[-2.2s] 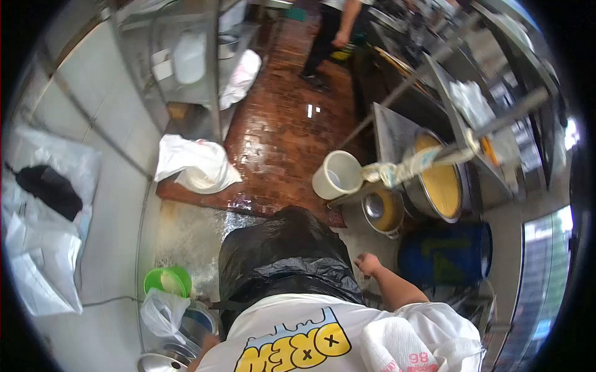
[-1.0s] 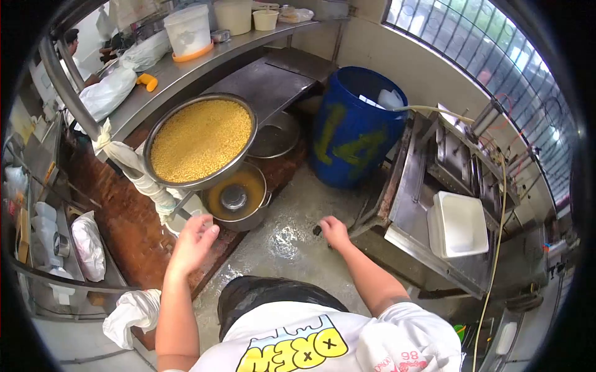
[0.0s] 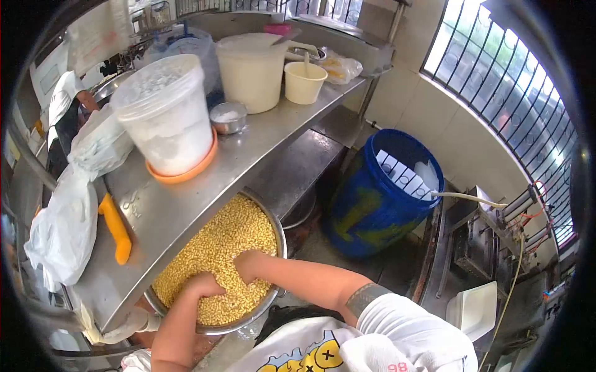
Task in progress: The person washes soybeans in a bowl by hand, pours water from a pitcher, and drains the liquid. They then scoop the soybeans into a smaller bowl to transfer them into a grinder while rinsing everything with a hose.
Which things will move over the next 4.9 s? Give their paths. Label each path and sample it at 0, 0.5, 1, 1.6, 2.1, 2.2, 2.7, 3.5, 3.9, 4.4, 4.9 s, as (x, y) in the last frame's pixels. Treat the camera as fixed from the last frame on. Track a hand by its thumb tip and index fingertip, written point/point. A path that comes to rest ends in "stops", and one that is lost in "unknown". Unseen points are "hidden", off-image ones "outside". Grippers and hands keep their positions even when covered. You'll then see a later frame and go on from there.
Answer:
white plastic pitcher: (426, 175) (426, 175) (426, 175) (426, 175) (416, 185) (412, 185) (403, 180) (410, 166) (324, 232) (271, 248) (243, 231)
left hand: (224, 291)/(216, 282) (230, 282)/(212, 276) (247, 271)/(221, 275) (244, 284)/(230, 289) (247, 285)/(240, 290) (245, 285)/(239, 290) (264, 279)/(266, 293) (251, 292)/(242, 298) (241, 267)/(221, 244) (226, 267)/(208, 257) (217, 262)/(211, 260)
right hand: (251, 281)/(248, 271) (260, 262)/(243, 267) (272, 260)/(255, 255) (399, 153)/(400, 149) (427, 166)/(429, 176) (424, 170)/(426, 179) (412, 162)/(415, 167) (436, 143)/(439, 144) (322, 192)/(313, 167) (239, 240)/(222, 221) (216, 234)/(197, 224)

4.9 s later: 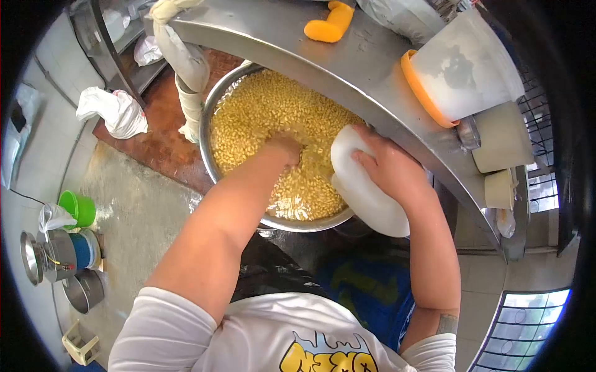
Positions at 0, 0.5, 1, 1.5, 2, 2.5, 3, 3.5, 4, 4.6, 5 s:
white plastic pitcher: (366, 183) (345, 158) (383, 166) (403, 186) (404, 190) (404, 190) hidden hidden hidden hidden hidden
left hand: (293, 161)/(290, 152) (298, 145)/(292, 138) (296, 159)/(288, 149) (317, 171)/(307, 146) (269, 166)/(251, 150) (255, 187)/(243, 168) unknown
right hand: (360, 153)/(360, 127) (340, 136)/(340, 116) (388, 140)/(398, 122) (427, 178)/(439, 178) (355, 188)/(368, 166) (258, 180)/(267, 158) (90, 313)/(97, 317) unknown

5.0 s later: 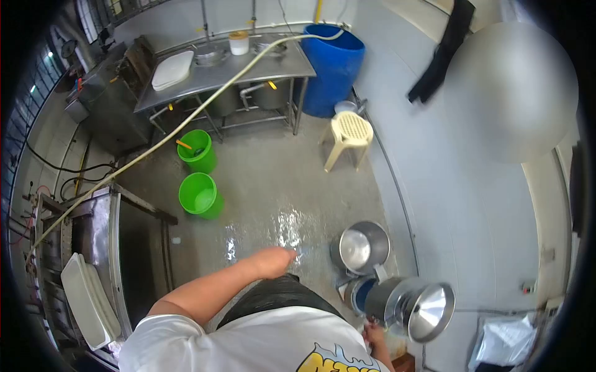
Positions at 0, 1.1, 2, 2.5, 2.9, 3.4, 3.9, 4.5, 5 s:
long pale yellow hose: (172, 133) (172, 133) (198, 120) (187, 133) (180, 132) (145, 154) (107, 179) hidden hidden
left hand: (290, 261)/(289, 258) (234, 112)/(229, 117) (186, 63)/(183, 71) (200, 11)/(201, 12) (188, 22)/(183, 19) (190, 19)/(189, 22) (176, 61)/(171, 70) (193, 272)/(196, 276) (231, 325)/(236, 321)
right hand: (365, 323)/(364, 325) (317, 107)/(318, 109) (215, 74)/(216, 75) (206, 83)/(205, 86) (210, 87)/(209, 89) (202, 117)/(200, 119) (187, 155)/(185, 156) (161, 226)/(161, 224) (164, 337)/(166, 335)

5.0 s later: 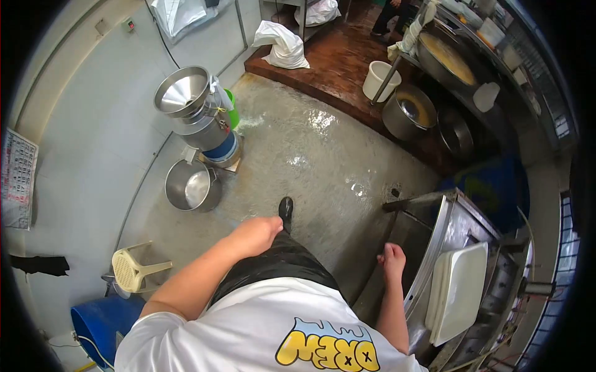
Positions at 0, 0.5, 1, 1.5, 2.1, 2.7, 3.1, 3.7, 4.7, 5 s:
small steel bowl: (410, 109) (410, 109) (410, 109) (410, 109) (410, 109) (404, 111) (410, 110) (424, 110) (466, 105) (483, 87)
left hand: (280, 228)/(275, 227) (294, 148)/(288, 144) (347, 95)/(345, 92) (413, 88)/(408, 84) (416, 104)/(411, 104) (401, 104)/(397, 110) (405, 101)/(405, 106) (417, 93)/(417, 95) (456, 98)/(459, 98) (447, 55)/(446, 51)
right hand: (386, 244)/(384, 245) (357, 161)/(359, 160) (388, 135)/(388, 140) (432, 120)/(431, 123) (432, 120)/(431, 124) (417, 140)/(415, 144) (419, 140)/(417, 145) (431, 135)/(429, 140) (470, 112)/(474, 117) (488, 91)/(495, 93)

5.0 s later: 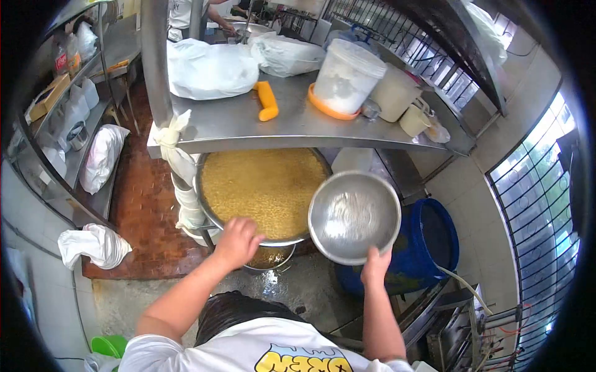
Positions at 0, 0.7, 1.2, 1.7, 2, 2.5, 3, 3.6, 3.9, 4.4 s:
small steel bowl: (354, 218) (315, 170) (309, 179) (309, 179) (309, 179) hidden hidden hidden hidden hidden
long pale yellow hose: (470, 290) (470, 290) (470, 290) (470, 290) (470, 290) (481, 321) (502, 338) hidden hidden hidden
left hand: (263, 238)/(257, 225) (252, 206)/(244, 197) (252, 203)/(245, 195) (403, 274)/(406, 265) (431, 281)/(432, 275) (453, 279)/(459, 270) (459, 275)/(457, 272) (473, 344)/(472, 340) outside unknown
right hand: (370, 246)/(382, 229) (313, 180)/(319, 157) (354, 270)/(358, 259) (465, 323)/(465, 323) (483, 303)/(484, 306) (516, 300)/(515, 302) unknown

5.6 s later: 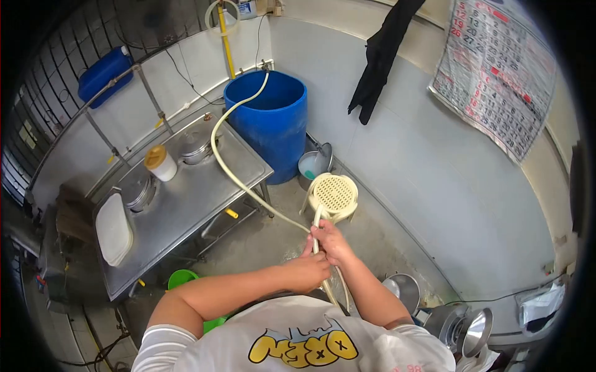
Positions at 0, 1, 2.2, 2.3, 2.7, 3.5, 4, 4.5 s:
long pale yellow hose: (284, 217) (289, 101) (350, 177) (351, 178) (351, 180) (362, 221) (329, 341) outside
left hand: (315, 281)/(324, 271) (302, 117)/(306, 122) (267, 71)/(264, 69) (267, 68)/(265, 69) (268, 67)/(265, 67) (304, 85)/(301, 87) (356, 222)/(355, 220) (387, 354)/(390, 352)
right hand: (313, 226)/(312, 224) (324, 94)/(328, 91) (381, 180)/(386, 187) (384, 181)/(389, 188) (384, 184)/(389, 190) (371, 242)/(375, 247) outside outside

